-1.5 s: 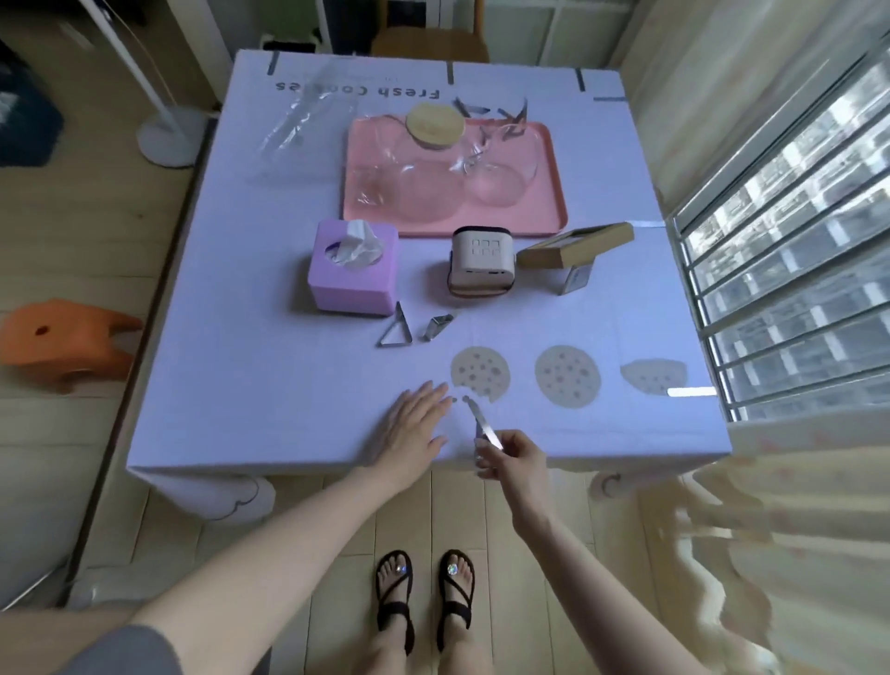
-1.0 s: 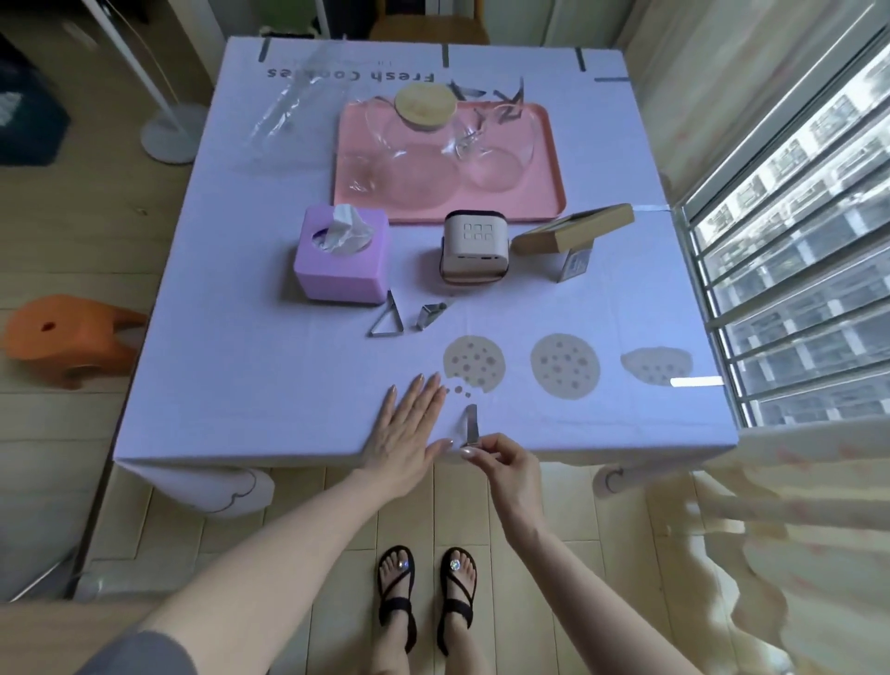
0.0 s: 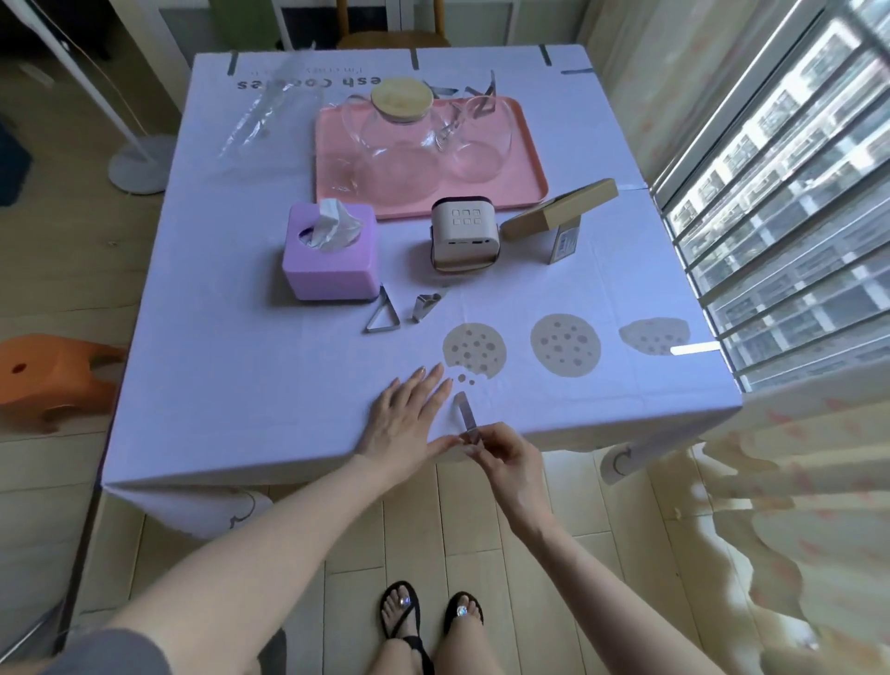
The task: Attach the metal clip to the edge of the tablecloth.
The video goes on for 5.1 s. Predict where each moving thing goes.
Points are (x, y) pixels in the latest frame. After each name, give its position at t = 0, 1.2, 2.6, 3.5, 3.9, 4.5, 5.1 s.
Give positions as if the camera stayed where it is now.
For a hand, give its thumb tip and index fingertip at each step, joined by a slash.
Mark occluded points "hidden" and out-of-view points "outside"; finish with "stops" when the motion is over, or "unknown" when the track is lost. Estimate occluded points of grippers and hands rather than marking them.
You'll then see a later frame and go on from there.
metal tablecloth clip: (467, 420) (460, 419) (456, 476) (462, 441) (456, 442) (456, 446) (458, 434)
left hand: (456, 435)/(439, 389) (450, 436)/(459, 374) (447, 436)/(466, 404) (447, 438)/(470, 408) (461, 471)/(472, 409) (466, 470)/(467, 409) (467, 452)/(461, 411)
right hand: (467, 449)/(468, 447) (459, 426)/(462, 426) (454, 475)/(458, 489) (463, 456)/(461, 444) (452, 449)/(455, 445) (456, 454)/(480, 434) (463, 430)/(480, 435)

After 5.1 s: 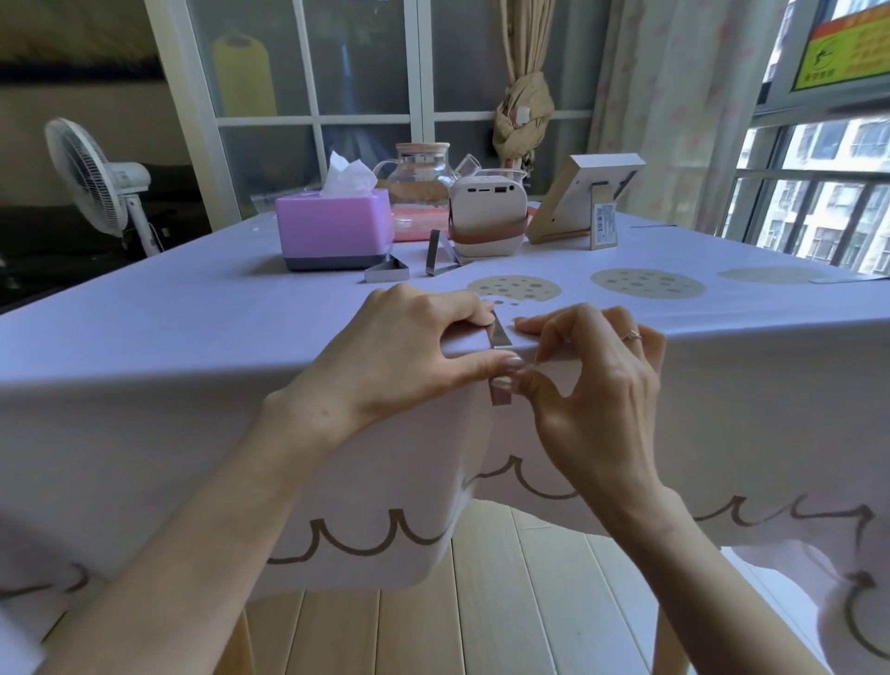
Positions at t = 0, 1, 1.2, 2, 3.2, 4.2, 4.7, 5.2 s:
metal tablecloth clip: (439, 256) (439, 256) (459, 261) (616, 213) (780, 245) outside outside outside
left hand: (522, 361)/(502, 323) (516, 350)/(504, 322) (510, 348)/(505, 317) (526, 360)/(499, 286) (708, 330)/(644, 278) (858, 329)/(828, 291) (865, 330)/(846, 290) (879, 334)/(885, 286)
right hand: (510, 372)/(541, 351) (468, 237)/(400, 230) (477, 246)/(454, 254) (613, 249)/(615, 247) (774, 290)/(774, 294) outside outside outside

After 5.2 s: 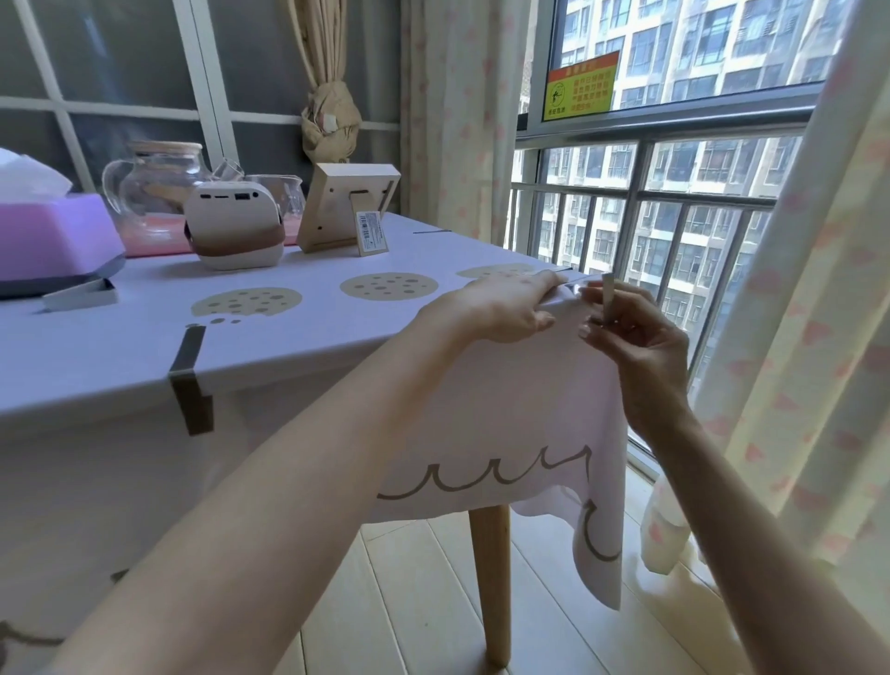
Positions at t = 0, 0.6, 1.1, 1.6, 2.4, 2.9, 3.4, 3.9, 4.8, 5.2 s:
metal tablecloth clip: (598, 296) (592, 267) (617, 295) (614, 305) (576, 318) (577, 315) (582, 312) (567, 312) stops
left hand: (554, 315)/(559, 277) (552, 312)/(554, 272) (552, 312)/(562, 275) (552, 313)/(563, 280) (551, 312)/(554, 273) (556, 312)/(531, 276) (552, 293)/(532, 267) (560, 299)/(534, 279) (570, 300)/(530, 264) (565, 303)/(529, 273)
right hand: (574, 334)/(583, 296) (595, 286)/(600, 289) (608, 321)/(609, 322) (599, 330)/(597, 326) (559, 345)/(561, 350) (576, 326)/(579, 284) (593, 309)/(571, 288) (569, 314)/(559, 281) (559, 314)/(576, 282) (553, 322)/(560, 282)

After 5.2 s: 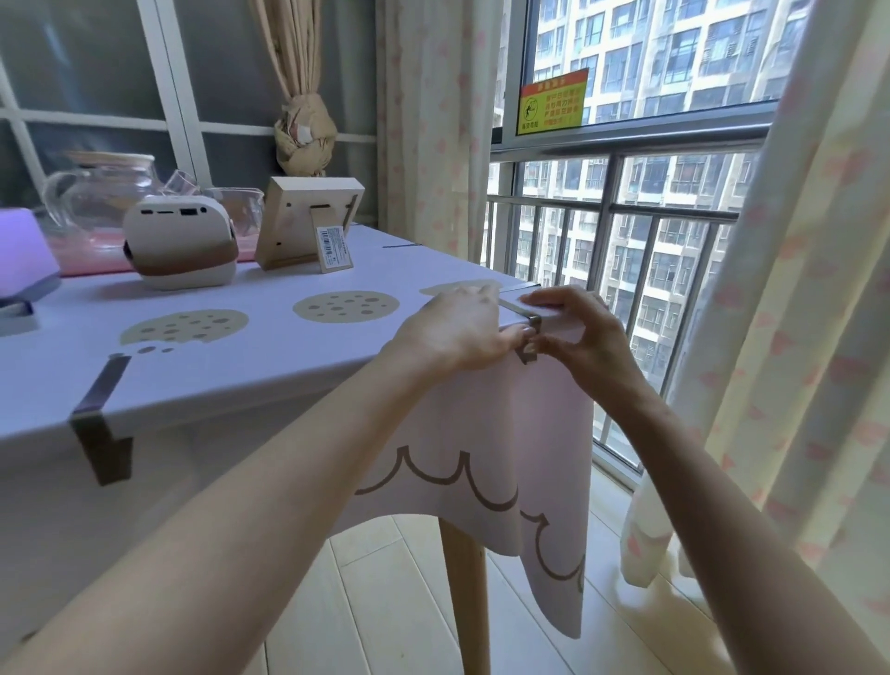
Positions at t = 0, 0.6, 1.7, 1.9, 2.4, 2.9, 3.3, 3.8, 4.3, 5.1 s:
metal tablecloth clip: (17, 319) (17, 319) (26, 320) (28, 318) outside outside outside outside outside outside
left hand: (529, 322)/(494, 291) (395, 315)/(372, 301) outside outside unknown
right hand: (518, 342)/(524, 300) (506, 301)/(515, 309) (24, 331)/(34, 331) (42, 328)/(31, 337) outside unknown

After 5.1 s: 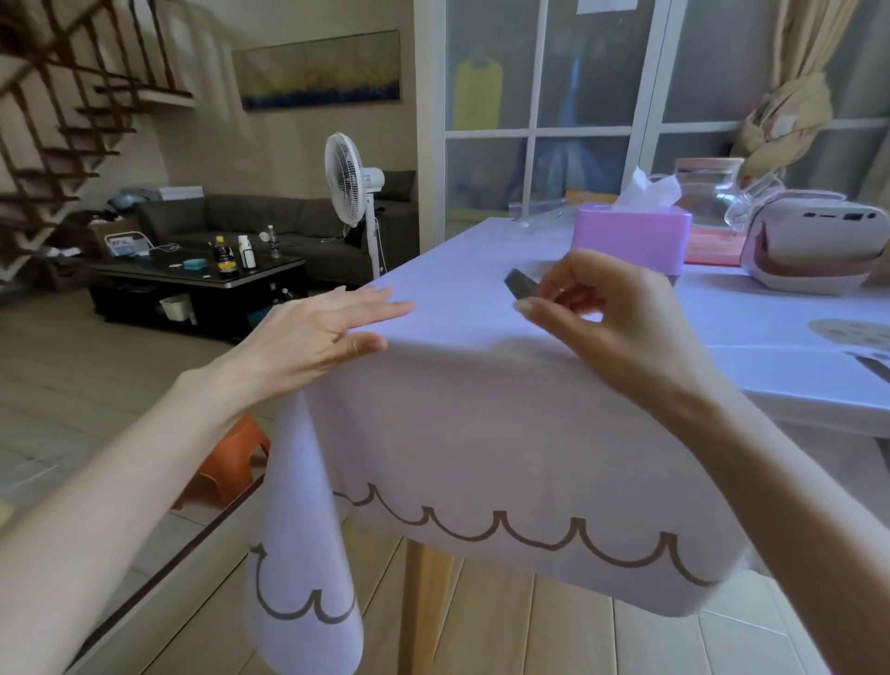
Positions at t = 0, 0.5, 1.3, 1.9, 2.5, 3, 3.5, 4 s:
metal tablecloth clip: (523, 287) (366, 353) (367, 377) (379, 356) (391, 345) stops
left hand: (387, 333)/(414, 298) (379, 335)/(400, 310) (376, 335)/(403, 317) (384, 364)/(382, 313) (397, 347)/(374, 331) (402, 341)/(402, 320) (401, 338)/(401, 318) (378, 317)/(394, 318)
right hand: (519, 306)/(539, 312) (359, 380)/(368, 380) (362, 395)/(374, 407) (367, 372)/(414, 320) (381, 356)/(441, 348) (404, 351)/(437, 340) (433, 337)/(435, 342) (437, 340)/(438, 348)

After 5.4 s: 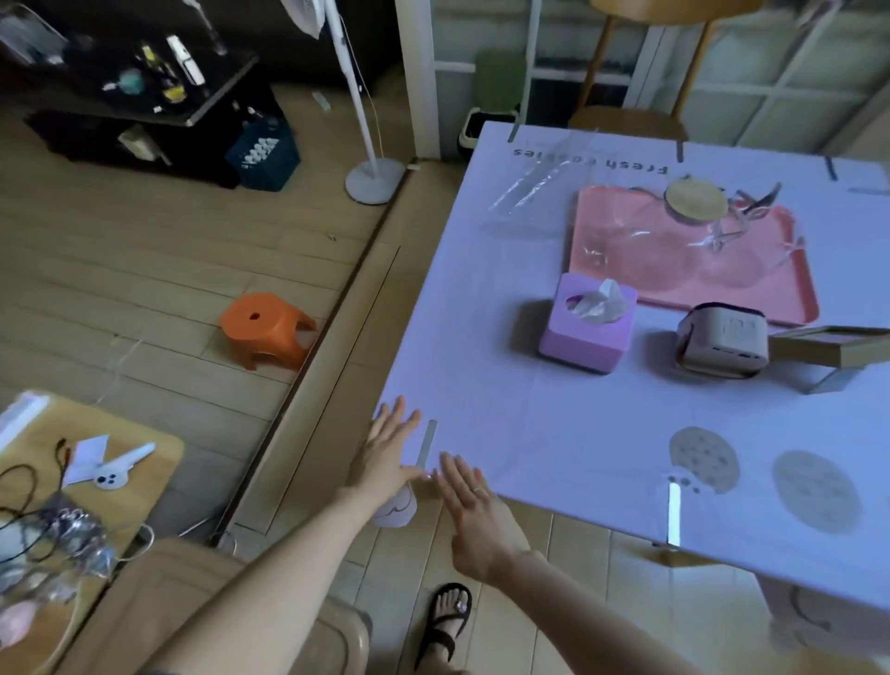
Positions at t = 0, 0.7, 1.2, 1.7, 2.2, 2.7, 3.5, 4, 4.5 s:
left hand: (428, 467)/(414, 404) (425, 482)/(359, 438) (452, 482)/(411, 423) (661, 543)/(651, 538) (654, 545)/(650, 491) (663, 579)/(649, 518) (749, 606)/(760, 546) (774, 593)/(774, 544) (763, 595)/(772, 549)
right hand: (467, 556)/(448, 480) (487, 571)/(485, 479) (551, 547)/(570, 482) (732, 541)/(751, 566) (675, 571)/(682, 508) (691, 617)/(684, 536) outside outside outside

